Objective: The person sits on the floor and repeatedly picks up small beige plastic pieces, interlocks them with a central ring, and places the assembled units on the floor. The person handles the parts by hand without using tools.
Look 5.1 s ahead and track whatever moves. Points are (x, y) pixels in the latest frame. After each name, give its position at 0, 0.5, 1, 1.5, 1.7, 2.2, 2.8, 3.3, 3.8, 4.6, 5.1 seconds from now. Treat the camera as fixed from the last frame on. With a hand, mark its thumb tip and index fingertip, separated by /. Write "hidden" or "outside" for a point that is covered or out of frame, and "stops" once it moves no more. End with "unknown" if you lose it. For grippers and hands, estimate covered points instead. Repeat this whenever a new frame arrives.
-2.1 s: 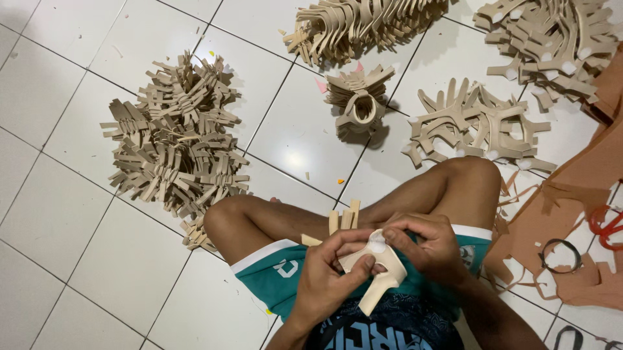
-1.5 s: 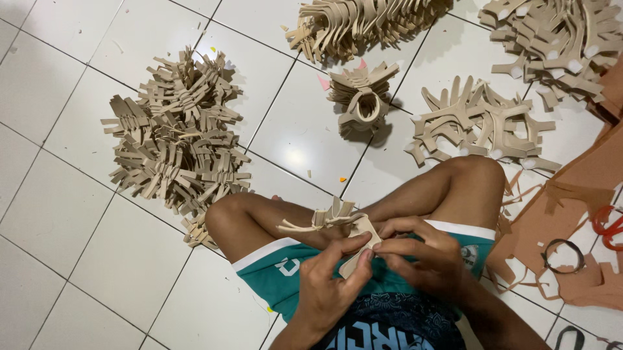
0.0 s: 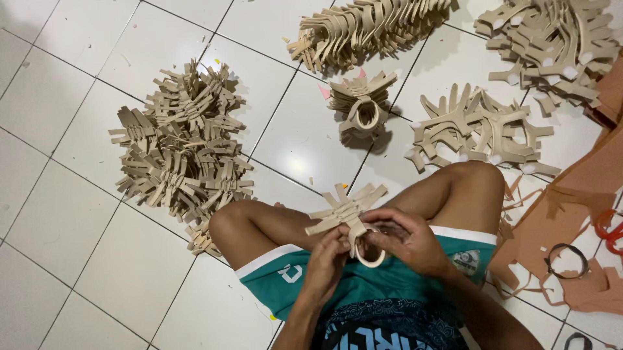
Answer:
beige woven sandal upper with ring strap: (354, 222) (354, 206) (359, 98) stops
beige branched ankle strap: (459, 118) (459, 118) (459, 118) (459, 118) (470, 103) (382, 212) (350, 240) (362, 244) (363, 213) (392, 259) (398, 250)
beige woven strip piece: (201, 239) (201, 239) (201, 239) (201, 239) (201, 239) (201, 239) (201, 239) (201, 239) (167, 206) (344, 202) (348, 213)
left hand: (348, 238)/(356, 233) (347, 220)/(344, 206) (325, 214)/(330, 212) (337, 210)/(341, 208) (341, 213)/(343, 211) (356, 187)/(353, 181) (295, 226)/(291, 224) (171, 220)/(146, 225) (165, 231)/(163, 225) (334, 223)/(331, 212) (327, 223)/(323, 215)
right hand: (374, 237)/(366, 218) (366, 218)/(359, 205) (363, 105)/(367, 93) (453, 92)/(483, 79) (467, 85)/(480, 75) (382, 210)/(376, 184) (309, 233)/(300, 222) (315, 232)/(311, 220) (324, 215)/(321, 205) (363, 223)/(355, 215) (383, 211)/(358, 207)

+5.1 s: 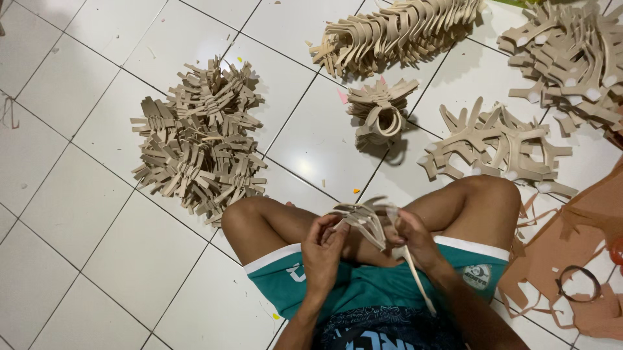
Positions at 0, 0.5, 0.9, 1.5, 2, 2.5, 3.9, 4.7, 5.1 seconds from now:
beige branched ankle strap: (409, 261) (398, 268) (406, 259) (411, 264) (400, 268) (407, 270) (416, 271) (396, 263) (387, 237)
beige woven strip piece: (362, 219) (362, 216) (366, 220) (374, 232) (341, 199) (354, 207) (361, 225) (355, 210) (362, 200)
left hand: (345, 226)/(341, 218) (350, 228)/(350, 221) (351, 232)/(350, 227) (364, 259)/(367, 243) (340, 219)/(344, 214) (354, 236)/(354, 223) (368, 254)/(367, 240) (359, 238)/(358, 223) (348, 236)/(335, 213)
right hand: (402, 219)/(376, 213) (366, 227)/(363, 224) (380, 211)/(375, 216) (375, 219)/(368, 217) (372, 225)/(372, 208) (368, 238)/(367, 228) (376, 260)/(378, 254) (365, 249)/(359, 230) (387, 220)/(386, 208)

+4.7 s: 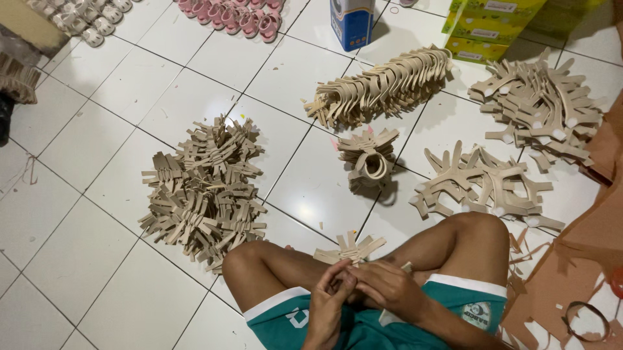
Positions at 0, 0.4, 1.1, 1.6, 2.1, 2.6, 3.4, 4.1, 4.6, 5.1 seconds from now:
beige branched ankle strap: (389, 301) (381, 277) (368, 277) (356, 274) (362, 262) (371, 268) (385, 286) (367, 271) (394, 195) (371, 162)
beige woven strip piece: (350, 252) (358, 241) (354, 236) (353, 229) (345, 229) (353, 247) (407, 346) (342, 238) (386, 152) (365, 138)
left hand: (353, 278)/(352, 263) (341, 276)/(329, 254) (368, 289)/(373, 273) (370, 282)/(370, 275) (349, 263)/(358, 258) (361, 277)/(362, 266) (376, 311)/(384, 298) (347, 266)/(359, 263) (337, 258)/(345, 251) (340, 253)/(346, 247)
right hand: (359, 288)/(351, 270) (379, 259)/(378, 248) (376, 252)/(366, 246) (373, 242)/(366, 236) (369, 261)/(363, 252) (392, 243)/(387, 239) (385, 336)/(361, 296) (383, 262)/(379, 241) (402, 182)/(403, 170) (399, 148)/(401, 141)

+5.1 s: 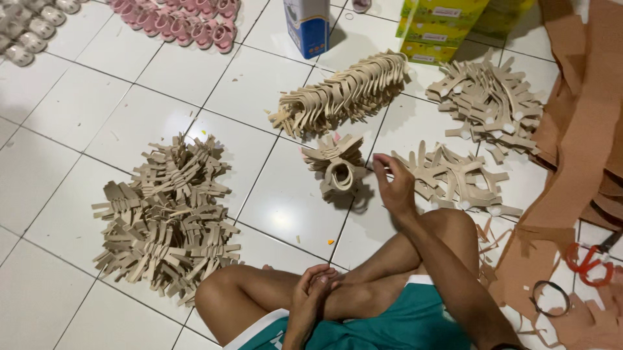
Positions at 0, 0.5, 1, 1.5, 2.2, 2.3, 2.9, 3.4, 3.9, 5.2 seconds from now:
beige branched ankle strap: (428, 171) (438, 159) (388, 268) (336, 305) (344, 276) (345, 276) (378, 319) (397, 338) (390, 336) (385, 310)
beige woven strip piece: hidden hidden hidden hidden (118, 243) (120, 245) (296, 246) (325, 265) (335, 280) (338, 265)
left hand: (325, 276)/(331, 268) (333, 272)/(336, 265) (355, 258)/(352, 252) (308, 282)/(304, 277) (134, 241)/(114, 242) (132, 242)/(122, 249) (302, 284)/(299, 265) (332, 301)/(329, 289) (339, 314)/(335, 298) (335, 299)/(329, 287)
right hand: (374, 162)/(376, 154) (426, 154)/(439, 137) (366, 269)/(364, 250) (322, 284)/(319, 272) (335, 274)/(331, 267) (335, 274)/(332, 267) (355, 284)/(348, 282) (361, 300)/(351, 298) (352, 316)/(345, 300) (358, 283)/(358, 271)

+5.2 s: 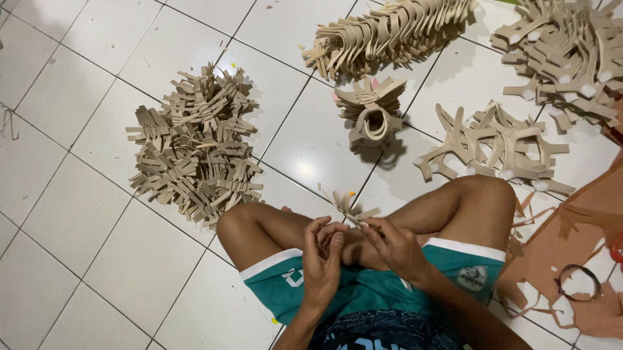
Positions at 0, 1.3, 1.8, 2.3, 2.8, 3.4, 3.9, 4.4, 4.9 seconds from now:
beige branched ankle strap: (389, 258) (355, 227) (362, 241) (378, 185) (374, 119) (376, 112) stops
beige woven strip piece: (349, 208) (348, 190) (343, 204) (369, 145) (367, 91) (371, 84) stops
beige branched ankle strap: hidden hidden (459, 135) (459, 135) (459, 135) (467, 121) (440, 186) (380, 244) (383, 251)
left hand: (340, 238)/(335, 227) (346, 224)/(351, 218) (346, 233)/(357, 227) (325, 223)/(342, 221) (333, 226)/(342, 220) (352, 223)/(355, 216) (383, 175)/(382, 163) (347, 217)/(344, 212) (215, 183)/(207, 167)
right hand: (367, 229)/(369, 217) (368, 219)/(362, 210) (370, 225)/(366, 212) (382, 176)/(382, 160) (378, 108)/(382, 95) (449, 115)/(470, 104) (415, 178)/(419, 152) (354, 226)/(351, 213) (365, 227)/(362, 220)

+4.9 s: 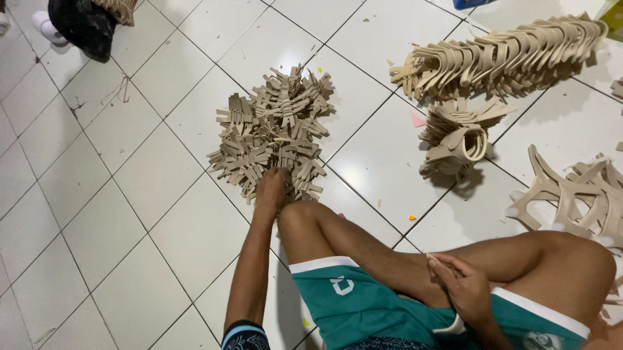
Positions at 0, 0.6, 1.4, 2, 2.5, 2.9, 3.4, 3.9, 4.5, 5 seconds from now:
beige branched ankle strap: (452, 297) (448, 298) (450, 322) (448, 295) (442, 281) (455, 299) (455, 304) (427, 284) (436, 305) (450, 312)
beige woven strip piece: (278, 175) (323, 169) (405, 233) (410, 249) (415, 247) (413, 246) (418, 258) (380, 250) (404, 265) (420, 267)
left hand: (292, 183)/(288, 167) (316, 190)/(315, 187) (401, 266)/(400, 253) (412, 282)/(410, 264) (402, 260)/(396, 245) (393, 246)/(396, 236) (408, 256)/(407, 247) (366, 243)/(366, 237) (392, 253)/(401, 249) (412, 276)/(410, 279)
right hand: (435, 265)/(431, 256) (432, 260)/(427, 250) (421, 273)/(416, 265) (423, 294)/(422, 282) (424, 286)/(423, 267) (426, 279)/(434, 253) (429, 258)/(435, 240) (488, 228)/(499, 223) (416, 252)/(411, 253) (446, 237)/(429, 230)

